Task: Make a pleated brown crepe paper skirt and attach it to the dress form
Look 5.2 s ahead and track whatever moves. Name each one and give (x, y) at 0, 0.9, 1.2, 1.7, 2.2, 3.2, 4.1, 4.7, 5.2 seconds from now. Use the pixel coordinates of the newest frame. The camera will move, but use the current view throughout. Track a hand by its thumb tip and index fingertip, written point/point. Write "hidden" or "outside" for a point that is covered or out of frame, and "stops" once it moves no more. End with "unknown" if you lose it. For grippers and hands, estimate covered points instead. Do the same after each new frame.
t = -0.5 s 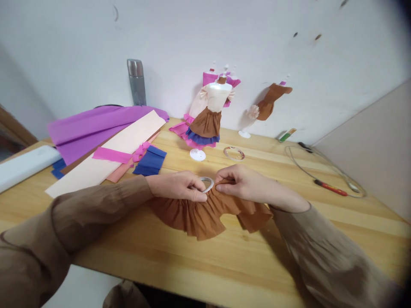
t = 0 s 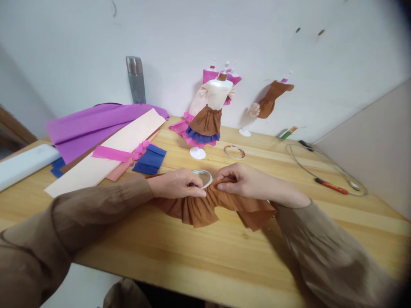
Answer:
pleated brown crepe paper: (205, 205) (202, 198) (204, 196) (208, 196) (211, 199) (209, 197) (204, 202) (205, 213) (201, 202)
white tape roll: (200, 179) (197, 171) (198, 168) (202, 165) (205, 168) (204, 164) (203, 171) (205, 188) (201, 181)
left hand: (207, 194)/(190, 194) (205, 186)/(191, 190) (205, 182)/(192, 187) (206, 180)/(196, 187) (209, 183)/(203, 192) (207, 179)/(199, 189) (206, 189)/(195, 196) (197, 198)/(204, 187) (203, 189)/(186, 188)
right hand: (219, 187)/(224, 191) (215, 179)/(216, 183) (215, 177)/(218, 182) (219, 174)/(219, 180) (219, 176)/(221, 181) (223, 177)/(222, 184) (217, 179)/(227, 178) (215, 194)/(218, 192) (204, 188)/(207, 186)

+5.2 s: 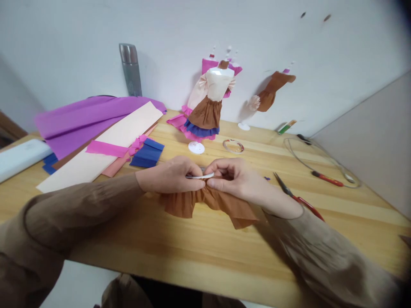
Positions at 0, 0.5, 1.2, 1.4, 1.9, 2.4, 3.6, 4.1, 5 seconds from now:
pleated brown crepe paper: (200, 197) (201, 186) (197, 191) (198, 191) (197, 192) (196, 193) (196, 192) (195, 193) (202, 195)
white tape roll: (200, 175) (196, 165) (195, 167) (195, 167) (196, 167) (196, 168) (196, 167) (197, 167) (198, 171)
left hand: (202, 183)/(185, 183) (197, 175)/(184, 179) (198, 177)/(184, 179) (198, 177)/(184, 180) (199, 177)/(185, 181) (196, 178)/(184, 180) (200, 179)/(185, 180) (199, 179)/(185, 182) (204, 183)/(183, 182)
right hand: (203, 183)/(206, 181) (205, 174)/(212, 176) (206, 174)/(209, 179) (206, 173)/(210, 178) (206, 174)/(215, 179) (206, 175)/(216, 181) (209, 177)/(213, 182) (205, 176)/(215, 179) (210, 183)/(214, 182)

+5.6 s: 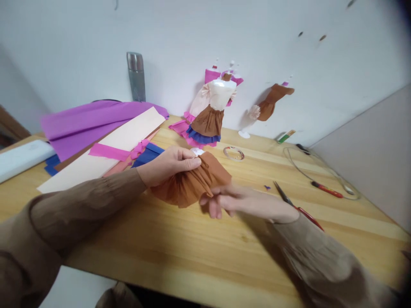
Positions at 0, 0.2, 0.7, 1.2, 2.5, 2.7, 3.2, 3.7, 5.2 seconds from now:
pleated brown crepe paper: (195, 181) (196, 184) (197, 182) (197, 184) (203, 202) (203, 202) (204, 201) (203, 201) (205, 182)
white tape roll: (196, 155) (196, 156) (196, 156) (196, 159) (198, 175) (199, 174) (198, 174) (197, 172) (208, 167)
left hand: (210, 162)/(203, 175) (209, 171)/(199, 178) (204, 172)/(191, 175) (202, 175)/(192, 178) (202, 196)/(182, 185) (202, 198)/(182, 187) (202, 196)/(182, 185) (201, 195)/(184, 185) (209, 187)/(203, 184)
right hand: (212, 201)/(214, 218) (213, 182)/(211, 197) (215, 187)/(220, 193) (207, 209)/(210, 212) (211, 188)/(215, 191) (210, 187)/(212, 191) (209, 185)/(210, 187) (207, 181)/(211, 185) (214, 177)/(212, 176)

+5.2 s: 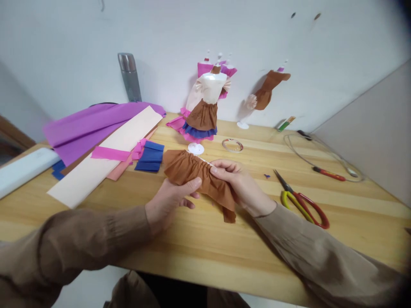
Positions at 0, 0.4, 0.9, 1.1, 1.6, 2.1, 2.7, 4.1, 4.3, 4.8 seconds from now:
pleated brown crepe paper: (202, 175) (204, 179) (203, 181) (203, 180) (201, 197) (202, 206) (203, 195) (206, 201) stops
white tape roll: (204, 161) (211, 166) (208, 168) (210, 166) (207, 173) (210, 178) (206, 170) (207, 174) (208, 174) (207, 171)
left hand: (205, 179)/(201, 177) (212, 199)/(205, 197) (206, 196)/(199, 209) (210, 226)/(208, 237) (196, 174)/(199, 174) (208, 185)/(194, 192) (204, 176)/(189, 181) (208, 182)/(193, 188) (208, 182)/(194, 188) (206, 181)/(192, 185)
right hand: (209, 170)/(209, 169) (215, 175)/(216, 176) (215, 177)/(217, 177) (216, 178)/(219, 175) (213, 186)/(215, 183) (212, 190)/(211, 184) (219, 180)/(221, 178) (217, 186)/(219, 187) (217, 185)/(220, 186) (221, 184)/(224, 189)

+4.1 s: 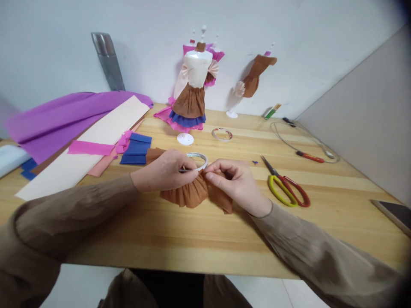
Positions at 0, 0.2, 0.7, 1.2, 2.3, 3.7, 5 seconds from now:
pleated brown crepe paper: (194, 190) (194, 190) (193, 188) (194, 190) (215, 161) (200, 194) (196, 194)
white tape roll: (195, 163) (195, 163) (194, 160) (196, 162) (226, 149) (201, 170) (196, 167)
left hand: (195, 171)/(181, 178) (195, 171)/(181, 178) (194, 170)/(179, 175) (196, 174)/(181, 179) (213, 188)/(196, 195) unknown
right hand: (205, 174)/(206, 176) (205, 173)/(208, 175) (208, 172)/(212, 177) (207, 171)/(212, 175) (225, 153)/(225, 158) (210, 177)/(207, 181) (207, 181)/(210, 185)

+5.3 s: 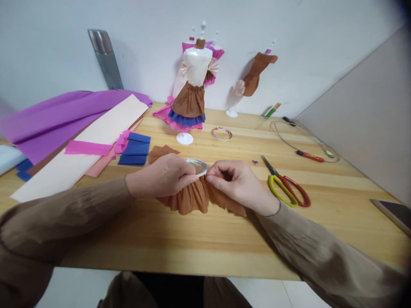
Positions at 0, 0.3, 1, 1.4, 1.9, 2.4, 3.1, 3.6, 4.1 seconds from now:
right hand: (206, 177)/(211, 184) (205, 177)/(211, 184) (207, 178)/(209, 183) (206, 176)/(210, 178) (204, 177)/(211, 178) (207, 176)/(208, 181) (206, 174)/(206, 173) (204, 176)/(202, 179) (205, 174)/(205, 177)

